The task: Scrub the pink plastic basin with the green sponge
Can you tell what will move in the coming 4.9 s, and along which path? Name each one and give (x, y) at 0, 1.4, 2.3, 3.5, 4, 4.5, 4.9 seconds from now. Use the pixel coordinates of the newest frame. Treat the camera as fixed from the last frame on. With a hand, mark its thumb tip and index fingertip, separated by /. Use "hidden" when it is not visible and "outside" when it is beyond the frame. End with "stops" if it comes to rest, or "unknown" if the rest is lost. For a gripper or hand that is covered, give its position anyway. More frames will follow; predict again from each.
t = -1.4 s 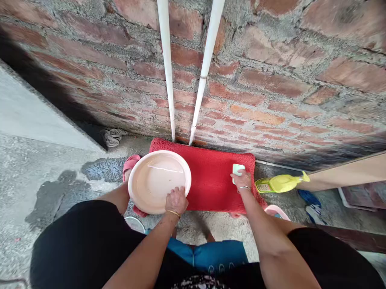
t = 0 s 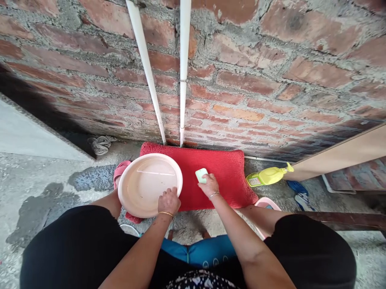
pale green scrubbing sponge: (202, 176) (253, 180) hidden (185, 199) (254, 195) (253, 193) (194, 183)
right hand: (199, 184)/(201, 179) (244, 181)/(249, 181) unknown

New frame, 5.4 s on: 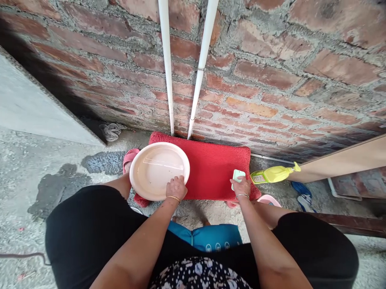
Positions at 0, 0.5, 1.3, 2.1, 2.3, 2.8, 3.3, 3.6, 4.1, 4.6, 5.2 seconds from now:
pale green scrubbing sponge: (239, 177) (201, 172) (200, 152) (243, 153) (250, 156) (255, 166) (192, 154) (205, 155) (256, 170) (253, 173) (192, 164)
right hand: (231, 179)/(236, 178) (200, 181)/(201, 175) (197, 158)/(200, 154) (238, 156)/(243, 154) (243, 157)/(249, 157) (248, 167)/(254, 167) (191, 161)/(192, 157) (203, 163)/(205, 158) (249, 171)/(255, 172) (247, 175)/(251, 175) (190, 173)/(192, 168)

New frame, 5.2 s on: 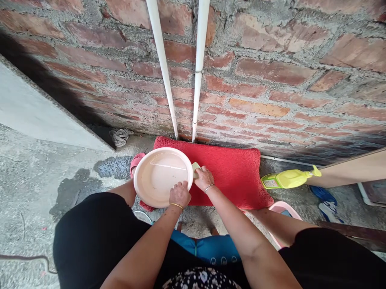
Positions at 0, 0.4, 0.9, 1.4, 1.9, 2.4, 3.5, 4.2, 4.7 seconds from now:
pale green scrubbing sponge: (196, 169) (242, 176) (206, 176) (212, 175) (253, 186) hidden (264, 199) (210, 197) hidden
right hand: (193, 178)/(195, 173) (235, 179)/(240, 177) (207, 186)/(207, 180) (211, 184)/(214, 178) (245, 189)/(250, 188) unknown

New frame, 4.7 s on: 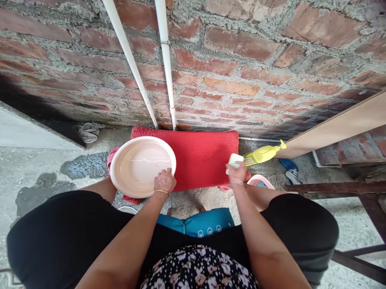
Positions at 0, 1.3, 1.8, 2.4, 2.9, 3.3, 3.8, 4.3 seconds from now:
pale green scrubbing sponge: hidden (240, 160) (189, 150) (181, 144) (238, 147) (173, 138) (241, 144) (171, 136)

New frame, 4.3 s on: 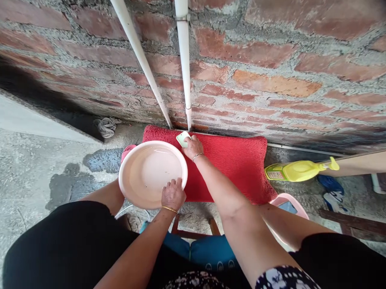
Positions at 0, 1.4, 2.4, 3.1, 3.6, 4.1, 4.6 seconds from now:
pale green scrubbing sponge: (184, 140) (281, 160) (279, 167) (205, 164) (271, 176) (197, 179) (278, 186)
right hand: (184, 148)/(185, 141) (268, 161)/(275, 159) (266, 168)/(273, 166) (203, 173)/(206, 166) (258, 177)/(266, 175) (196, 189)/(198, 182) (263, 187)/(272, 187)

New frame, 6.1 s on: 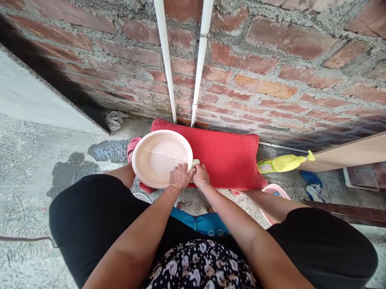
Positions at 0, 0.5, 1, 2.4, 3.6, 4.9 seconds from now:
pale green scrubbing sponge: (195, 166) (213, 165) (245, 165) (250, 162) (255, 159) (242, 157)
left hand: (194, 170)/(186, 167) (194, 169)/(186, 166) (194, 169)/(186, 166) (193, 169)/(186, 166) (186, 173)/(185, 165) (186, 173)/(186, 166)
right hand: (192, 170)/(194, 170) (209, 172)/(214, 168) (231, 166)/(237, 164) (242, 165)/(248, 164) (246, 160)/(251, 160) (234, 160)/(241, 159)

